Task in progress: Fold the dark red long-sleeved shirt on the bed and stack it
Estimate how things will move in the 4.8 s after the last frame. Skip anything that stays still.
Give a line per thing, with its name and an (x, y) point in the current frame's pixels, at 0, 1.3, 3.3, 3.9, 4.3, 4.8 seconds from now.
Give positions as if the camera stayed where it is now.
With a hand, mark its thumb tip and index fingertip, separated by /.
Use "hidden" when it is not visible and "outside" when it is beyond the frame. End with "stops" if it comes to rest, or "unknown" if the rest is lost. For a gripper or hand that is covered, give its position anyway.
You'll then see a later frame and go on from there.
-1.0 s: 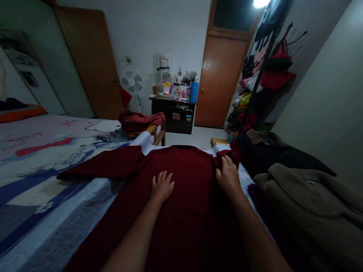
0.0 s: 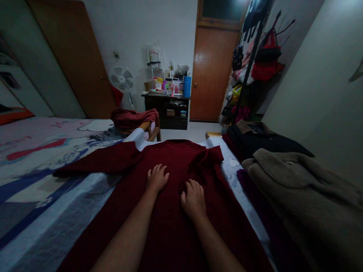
dark red long-sleeved shirt: (172, 198) (165, 207) (154, 208) (156, 208) (159, 206) (161, 201)
left hand: (167, 173)/(166, 167) (192, 191)/(193, 188) (105, 170)/(96, 156) (171, 189)/(175, 181) (181, 177)/(185, 167) (181, 166)/(183, 166)
right hand: (185, 192)/(185, 183) (236, 231)/(230, 209) (193, 242)/(187, 220) (199, 200)/(199, 187) (193, 205)/(194, 190) (193, 204)/(194, 190)

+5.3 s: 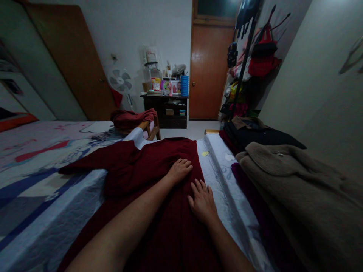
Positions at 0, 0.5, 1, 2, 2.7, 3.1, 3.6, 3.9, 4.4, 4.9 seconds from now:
dark red long-sleeved shirt: (160, 196) (160, 197) (159, 196) (158, 185) (157, 181) (156, 180) (157, 182) stops
left hand: (189, 170)/(192, 169) (185, 168)/(187, 168) stops
right hand: (189, 197)/(191, 183) (190, 196)/(191, 183) (190, 197)/(191, 183) (193, 161)/(190, 155) unknown

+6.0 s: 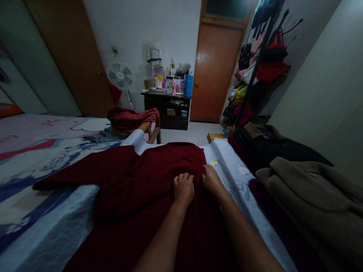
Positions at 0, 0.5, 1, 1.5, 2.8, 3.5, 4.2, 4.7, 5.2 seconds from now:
dark red long-sleeved shirt: (162, 202) (161, 210) (160, 219) (161, 219) (152, 237) (155, 255) (155, 266) (155, 260) (153, 264)
left hand: (192, 183)/(194, 178) (195, 185)/(194, 179) (195, 186)/(199, 182) (194, 180)/(198, 180) (210, 255)/(213, 234) outside outside outside outside
right hand: (204, 175)/(201, 166) (206, 224)/(206, 205) (209, 240)/(205, 217) (209, 262)/(206, 232) outside/(215, 271) outside outside outside outside

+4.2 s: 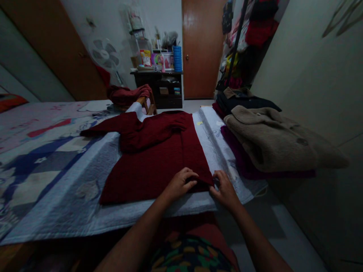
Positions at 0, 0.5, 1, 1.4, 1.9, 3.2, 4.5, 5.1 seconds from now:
dark red long-sleeved shirt: (159, 157) (159, 156) (158, 157) (157, 157) (157, 155) (162, 153) (160, 148) (161, 148)
left hand: (196, 183)/(200, 179) (194, 189)/(197, 186) (196, 181)/(197, 184) (196, 179)/(197, 180) (192, 154)/(192, 151) (184, 142)/(185, 140) (167, 133)/(161, 127) (166, 139)/(166, 133)
right hand: (212, 185)/(211, 179) (215, 188)/(208, 184) (211, 176)/(208, 180) (199, 172)/(194, 161) (196, 175)/(193, 163) (194, 143)/(193, 144) (184, 133)/(181, 131) (183, 136)/(180, 130)

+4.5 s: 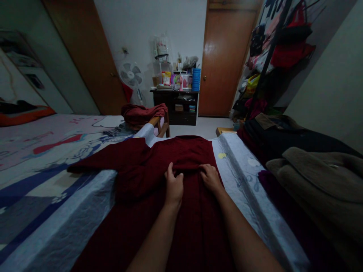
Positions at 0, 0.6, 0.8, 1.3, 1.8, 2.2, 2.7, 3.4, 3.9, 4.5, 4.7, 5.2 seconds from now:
dark red long-sleeved shirt: (169, 195) (170, 195) (170, 195) (171, 193) (173, 195) (172, 196) (173, 195) (172, 194) (171, 191) (172, 189) stops
left hand: (181, 173)/(173, 162) (179, 181)/(179, 170) (175, 181)/(174, 171) (179, 179)/(179, 178) (162, 165)/(162, 160) (158, 167)/(157, 166) (159, 142)/(161, 137) (190, 168)/(192, 169) (194, 162)/(194, 161) (188, 150)/(186, 149) (186, 153)/(184, 151) (193, 153)/(195, 151)

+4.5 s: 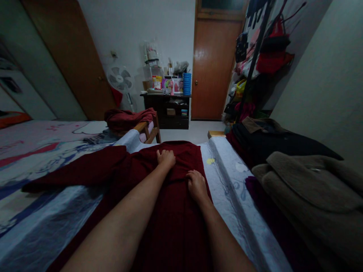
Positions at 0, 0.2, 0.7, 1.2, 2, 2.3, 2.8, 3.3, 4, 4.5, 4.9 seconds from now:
dark red long-sleeved shirt: (156, 202) (156, 201) (156, 200) (154, 199) (152, 195) (152, 192) stops
left hand: (174, 156)/(173, 156) (172, 160)/(171, 157) (179, 160)/(183, 157) (187, 173)/(185, 164) (187, 169)/(185, 163) (186, 169)/(184, 163) (168, 160)/(167, 153) (170, 160)/(165, 157) (175, 157)/(174, 158) (174, 159)/(175, 159) (176, 159)/(176, 161)
right hand: (190, 180)/(185, 176) (190, 179)/(185, 176) (190, 180)/(185, 175) (196, 180)/(192, 169) (194, 166)/(194, 166) (195, 155)/(194, 150) (191, 160)/(190, 154) (191, 160)/(190, 154) (190, 160)/(190, 152) (189, 161)/(189, 153) (188, 157)/(189, 154)

